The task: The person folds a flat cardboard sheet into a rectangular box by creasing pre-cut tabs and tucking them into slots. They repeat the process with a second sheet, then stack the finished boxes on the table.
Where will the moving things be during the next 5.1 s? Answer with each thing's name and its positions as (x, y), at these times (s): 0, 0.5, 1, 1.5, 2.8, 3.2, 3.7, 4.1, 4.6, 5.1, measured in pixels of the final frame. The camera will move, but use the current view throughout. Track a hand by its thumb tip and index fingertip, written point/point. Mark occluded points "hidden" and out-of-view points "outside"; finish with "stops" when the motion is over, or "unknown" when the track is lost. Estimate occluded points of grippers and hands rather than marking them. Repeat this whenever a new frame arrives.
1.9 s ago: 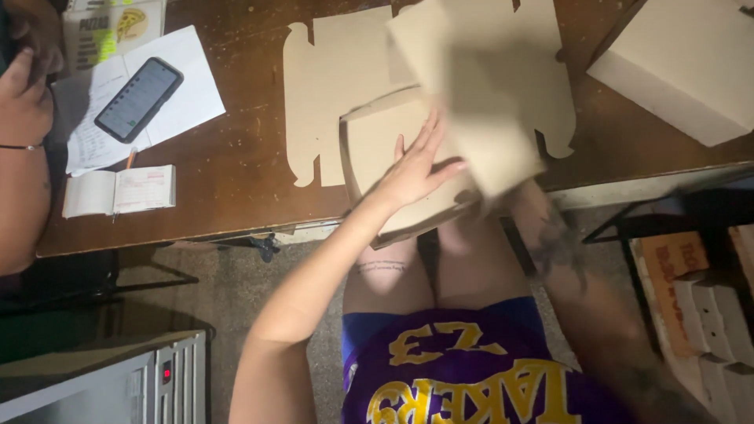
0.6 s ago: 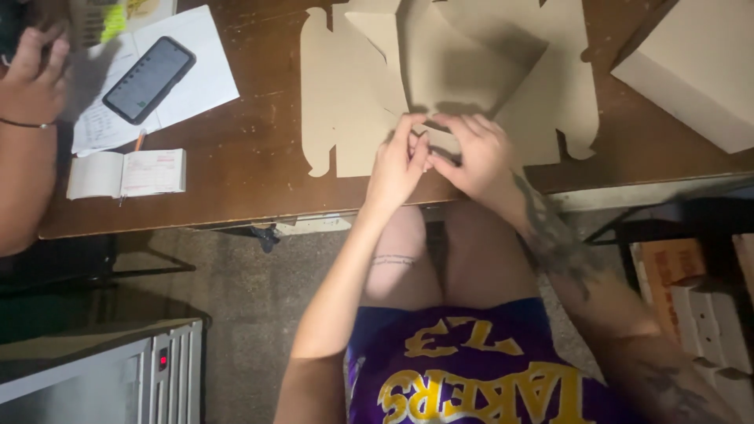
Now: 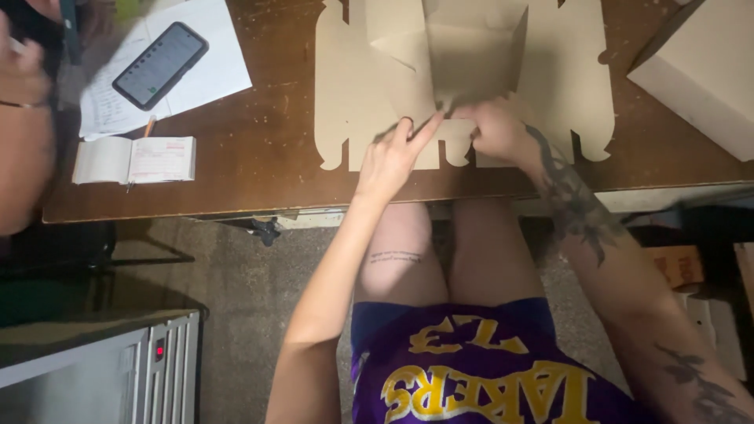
folded cardboard box: (448, 57) (455, 61) (453, 63) (454, 68) (447, 74) (449, 73) (449, 75) (449, 76) (447, 75) (409, 77)
left hand: (416, 136)/(440, 118) (414, 140)/(422, 123) (419, 140)/(418, 126) (417, 137)/(417, 133) (418, 142)/(417, 140) (419, 143)/(419, 141) (419, 146)/(424, 139) (417, 143)/(426, 138) (417, 144)/(423, 142) (392, 143)/(390, 144)
right hand: (465, 129)/(453, 117) (448, 131)/(453, 133) (444, 128)/(444, 130) (436, 127)/(449, 134) (434, 125)/(447, 125) (437, 124)/(447, 124) (438, 129)/(450, 131) (438, 127)/(447, 126) (442, 128)/(453, 129) (462, 151)/(456, 153)

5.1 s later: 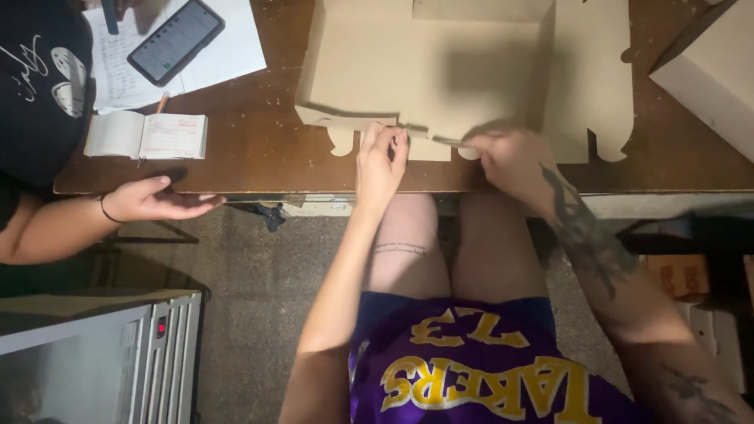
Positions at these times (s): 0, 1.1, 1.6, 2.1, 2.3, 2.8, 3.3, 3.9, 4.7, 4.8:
folded cardboard box: (426, 65) (454, 63) (480, 71) (446, 63) (443, 52) (444, 71) (436, 65) (404, 88) (426, 65) (434, 61)
left hand: (405, 133)/(402, 133) (387, 5)/(405, 16) (456, 48)/(442, 11) outside (303, 4)/outside (441, 117)/(442, 79) (447, 125)/(451, 70) (434, 101)/(443, 69) (450, 109)/(456, 93) (458, 109)/(461, 103)
right hand: (475, 145)/(469, 146) (428, 129)/(412, 115) (435, 133)/(446, 134) (458, 109)/(444, 85) (556, 72)/(569, 68) (575, 84)/(581, 59) (550, 33)/(550, 1) (429, 67)/(438, 33) (523, 113)/(554, 62) (546, 122)/(561, 84)

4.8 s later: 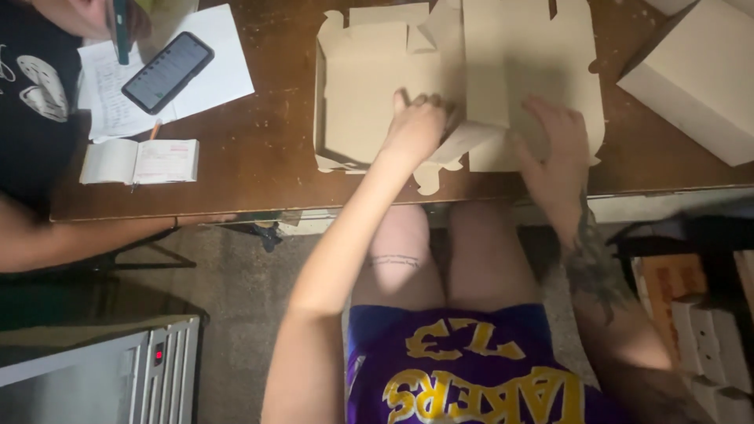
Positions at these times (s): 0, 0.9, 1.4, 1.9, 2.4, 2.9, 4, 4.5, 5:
folded cardboard box: (412, 82) (435, 82) (444, 87) (477, 85) (479, 88) (474, 92) (459, 92) (449, 93) (433, 96)
left hand: (438, 126)/(441, 120) (422, 172)/(414, 155) (418, 157)/(408, 157) (446, 161)/(444, 147) (446, 162)/(447, 157) (453, 145)/(408, 130) (480, 148)/(461, 125) (456, 151)/(448, 168) (455, 150)/(445, 168)
right hand: (518, 134)/(528, 99) (491, 153)/(486, 156) (466, 159)/(463, 167) (470, 158)/(463, 165) (471, 160)/(467, 170) (488, 174)/(492, 171) (505, 148)/(498, 113) (489, 127)/(489, 117) (480, 131)/(480, 129)

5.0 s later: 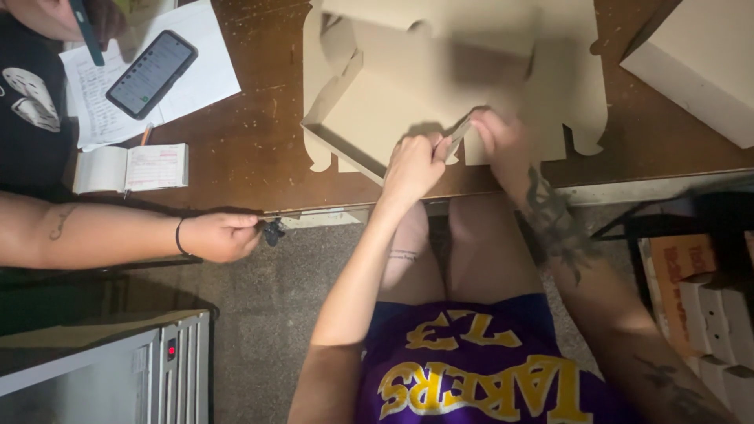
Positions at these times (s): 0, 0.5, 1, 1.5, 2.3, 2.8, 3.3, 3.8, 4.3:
folded cardboard box: (424, 85) (408, 91) (423, 97) (420, 101) (412, 132) (428, 123) (440, 118) (459, 101) (445, 119)
left hand: (449, 141)/(440, 160) (452, 141)/(441, 161) (346, 93)/(281, 62) (311, 99)/(323, 99) (351, 163)/(331, 144) (350, 176)/(347, 141) (369, 174)/(363, 159) (398, 151)/(374, 124) (393, 149)/(349, 98)
right hand: (475, 120)/(476, 117) (462, 137)/(459, 135) (536, 86)/(532, 70) (534, 84)/(564, 31) (482, 195)/(478, 147) (455, 181)/(490, 126) (446, 174)/(458, 143) (514, 130)/(540, 96) (486, 139)/(526, 74)

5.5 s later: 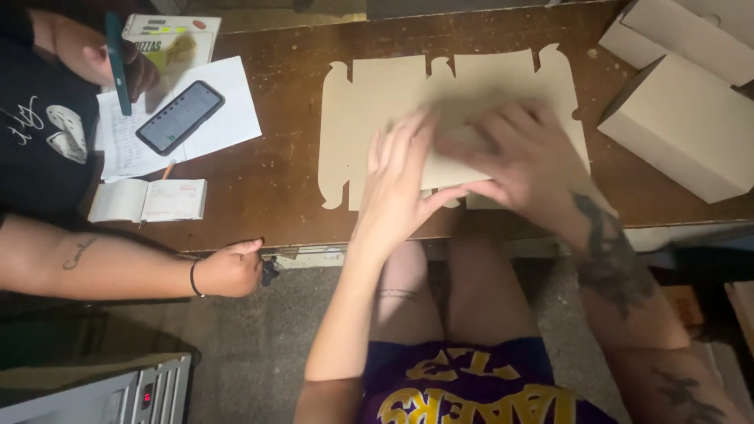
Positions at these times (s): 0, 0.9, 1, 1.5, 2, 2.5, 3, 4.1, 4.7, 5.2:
folded cardboard box: (454, 159) (421, 162) (420, 160) (429, 182) (433, 182) (417, 179) (396, 123) outside (673, 103) (673, 103)
flat die-cut cardboard sheet: (451, 127) (451, 127) (451, 127) (451, 127) (451, 127) (451, 127) (451, 127) (451, 127) (467, 124) (470, 122)
left hand: (468, 197)/(431, 122) (379, 211)/(317, 153) (387, 207)/(336, 146) (407, 212)/(390, 143) (405, 208)/(382, 159) (420, 210)/(384, 166) (394, 152)/(355, 135) (693, 115)/(672, 82) (455, 209)/(442, 149) (419, 207)/(408, 179)
right hand: (461, 186)/(440, 138) (466, 186)/(479, 112) (466, 189)/(483, 115) (453, 213)/(464, 170) (450, 208)/(471, 135) (396, 212)/(392, 129) (444, 152)/(483, 88) outside (521, 200)/(538, 161) (456, 200)/(435, 164)

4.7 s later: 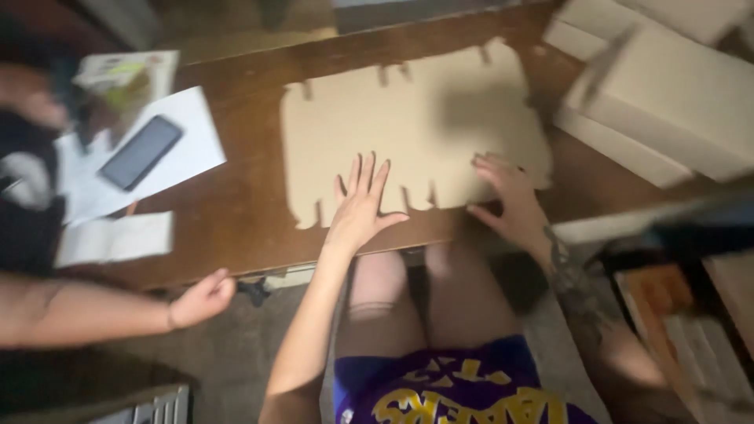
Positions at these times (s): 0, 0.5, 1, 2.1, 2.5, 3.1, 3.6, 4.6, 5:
flat die-cut cardboard sheet: (415, 135) (419, 132) (412, 135) (400, 162) (388, 158) (384, 162) (385, 167) (391, 159) (394, 159)
left hand: (409, 221)/(389, 164) (376, 223)/(362, 196) (332, 198)/(321, 189) (232, 250)/(221, 223) (331, 189)/(316, 157) (455, 188)/(437, 152) (454, 190)/(435, 155) (305, 209)/(256, 202) (302, 208)/(256, 202)
right hand: (471, 206)/(481, 167) (414, 210)/(387, 178) (388, 190)/(383, 179) (521, 175)/(546, 198) (505, 147)/(503, 139) (467, 139)/(476, 97) (438, 106)/(453, 75) (482, 185)/(482, 154) (343, 197)/(326, 168)

